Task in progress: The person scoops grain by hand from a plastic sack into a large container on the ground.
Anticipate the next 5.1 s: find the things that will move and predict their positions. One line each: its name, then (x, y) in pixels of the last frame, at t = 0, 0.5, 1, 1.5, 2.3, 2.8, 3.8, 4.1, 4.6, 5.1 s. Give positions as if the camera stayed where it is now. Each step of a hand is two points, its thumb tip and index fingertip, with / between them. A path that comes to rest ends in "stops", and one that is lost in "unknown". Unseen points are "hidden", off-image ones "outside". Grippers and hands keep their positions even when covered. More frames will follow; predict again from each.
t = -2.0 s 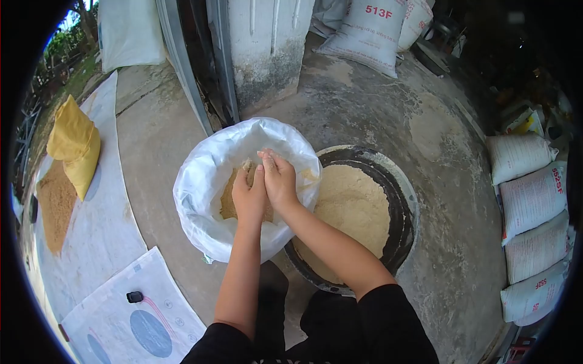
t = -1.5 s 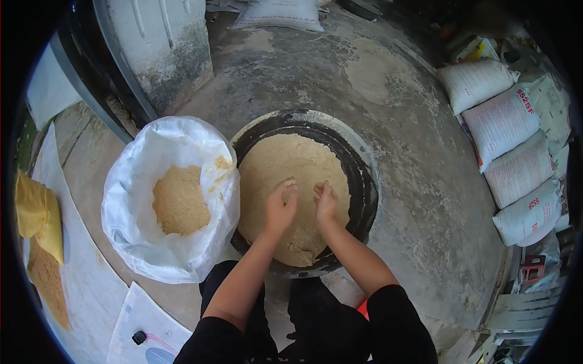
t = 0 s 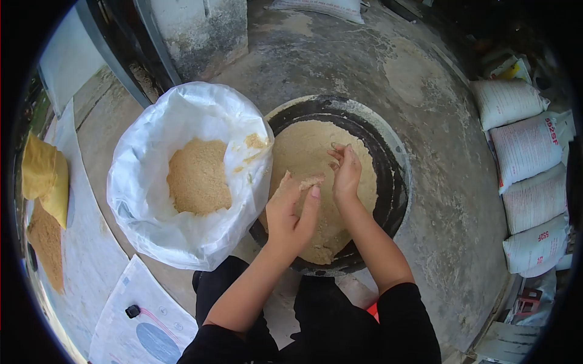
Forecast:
left hand: (309, 188)/(308, 172) (313, 204)/(307, 202) (287, 148)/(306, 145) (216, 143)/(206, 129) (291, 212)/(289, 210) (286, 205)/(286, 204) (312, 175)/(308, 167) (312, 161)/(310, 156) (311, 145)/(322, 143) (176, 131)/(180, 121)
right hand: (347, 149)/(333, 150) (331, 203)/(316, 207) (342, 148)/(318, 143) (245, 113)/(242, 110) (310, 225)/(306, 221) (280, 232)/(271, 223) (346, 165)/(343, 164) (357, 162)/(347, 161) (355, 154)/(339, 147) (210, 106)/(197, 110)

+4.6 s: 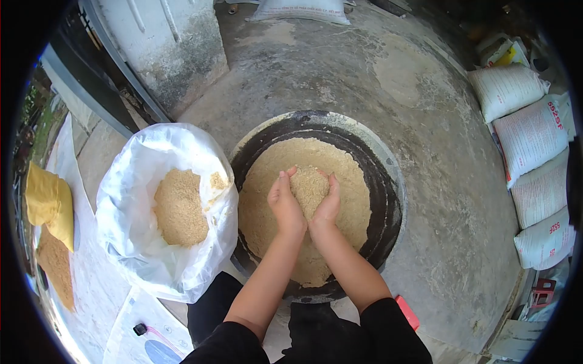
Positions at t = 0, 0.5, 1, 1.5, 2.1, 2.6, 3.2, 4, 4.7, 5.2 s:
left hand: (281, 174)/(294, 169) (132, 185)/(137, 172) (306, 185)/(304, 176) (304, 190)/(311, 188) (121, 190)/(134, 172) (240, 190)/(248, 177) (299, 199)/(308, 196) (152, 205)/(148, 188) (298, 208)/(288, 197) (289, 199)/(300, 198)
right hand: (334, 177)/(316, 169) (150, 162)/(147, 162) (343, 168)/(328, 168) (337, 191)/(327, 190) (168, 147)/(156, 150) (292, 152)/(272, 144) (333, 200)/(318, 198) (191, 168)/(187, 153) (343, 201)/(339, 201) (331, 199)/(319, 198)

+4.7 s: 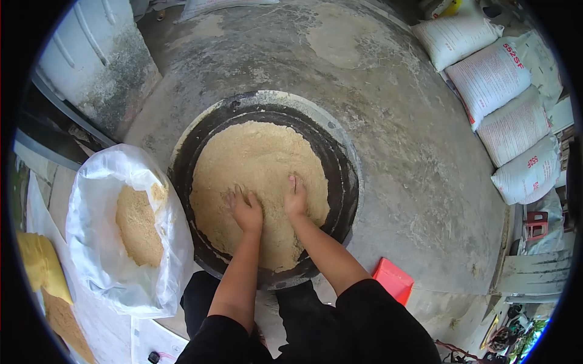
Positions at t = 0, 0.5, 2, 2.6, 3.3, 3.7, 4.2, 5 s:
left hand: (249, 195)/(237, 186) (233, 188)/(245, 184) (263, 198)/(257, 192) (116, 198)/(126, 184) (244, 215)/(238, 199) (244, 212)/(240, 206) (231, 204)/(231, 201) (219, 201)/(222, 195)
right hand: (292, 176)/(290, 178) (277, 177)/(266, 180) (275, 189)/(273, 189) (152, 156)/(140, 160) (275, 143)/(276, 140) (268, 167)/(285, 159) (259, 199)/(265, 193) (219, 197)/(226, 189)

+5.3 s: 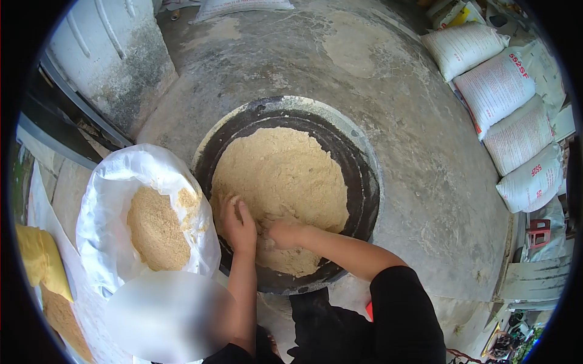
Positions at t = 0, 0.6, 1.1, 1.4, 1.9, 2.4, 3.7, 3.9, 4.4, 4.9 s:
left hand: (241, 205)/(240, 198) (273, 209)/(268, 204) (276, 200)/(274, 192) (260, 197)/(271, 190) (115, 226)/(120, 201) (267, 197)/(258, 181) (115, 232)/(114, 214) (183, 216)/(178, 195) (275, 208)/(263, 202) (245, 189)/(263, 187)
right hand: (272, 247)/(269, 237) (297, 190)/(299, 191) (302, 184)/(288, 190) (304, 187)/(285, 189) (132, 186)/(128, 195) (308, 167)/(298, 170) (113, 209)/(115, 208) (199, 168)/(186, 176) (310, 198)/(304, 201) (298, 174)/(282, 174)

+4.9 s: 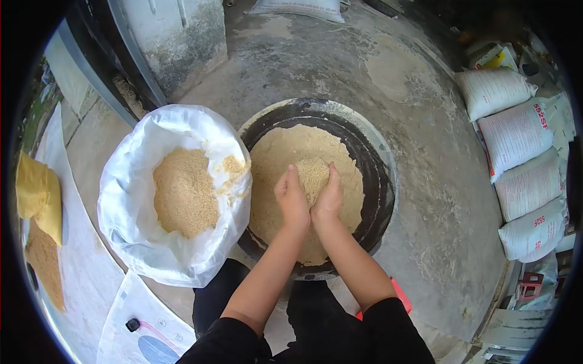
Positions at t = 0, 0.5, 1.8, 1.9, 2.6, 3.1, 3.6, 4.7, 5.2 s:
white woven plastic sack: (174, 194) (174, 194) (132, 198) (122, 199) (155, 186) (148, 185) stops
left hand: (287, 168)/(302, 171) (168, 181)/(172, 176) (74, 262)/(78, 256) (51, 262)/(54, 256) (88, 295)/(101, 292) (290, 201)/(290, 199) (298, 172)/(294, 166) (88, 133)/(105, 119) (195, 166)/(179, 150)
right hand: (334, 166)/(318, 164) (170, 146)/(172, 156) (195, 124)/(215, 114) (194, 109)/(216, 99) (222, 115)/(249, 115) (350, 151)/(338, 158) (332, 172)/(320, 172) (123, 88)/(126, 96) (194, 124)/(203, 114)

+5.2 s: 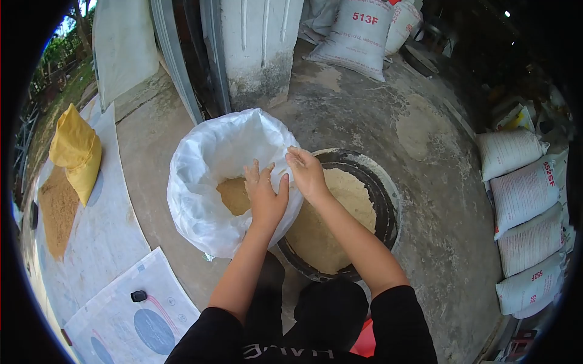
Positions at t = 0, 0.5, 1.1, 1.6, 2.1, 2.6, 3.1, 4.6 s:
left hand: (284, 178)/(272, 166) (273, 219)/(259, 193) (259, 227)/(269, 215) (329, 223)/(327, 210) (330, 210)/(333, 212) (287, 176)/(299, 169) (254, 176)/(255, 168) (252, 169)/(255, 163)
right hand: (288, 155)/(290, 149) (281, 166)/(297, 155) (288, 172)/(297, 171) (343, 195)/(339, 197) (345, 215)/(338, 217) (327, 172)/(311, 171) (277, 164)/(268, 168) (263, 163)/(257, 164)

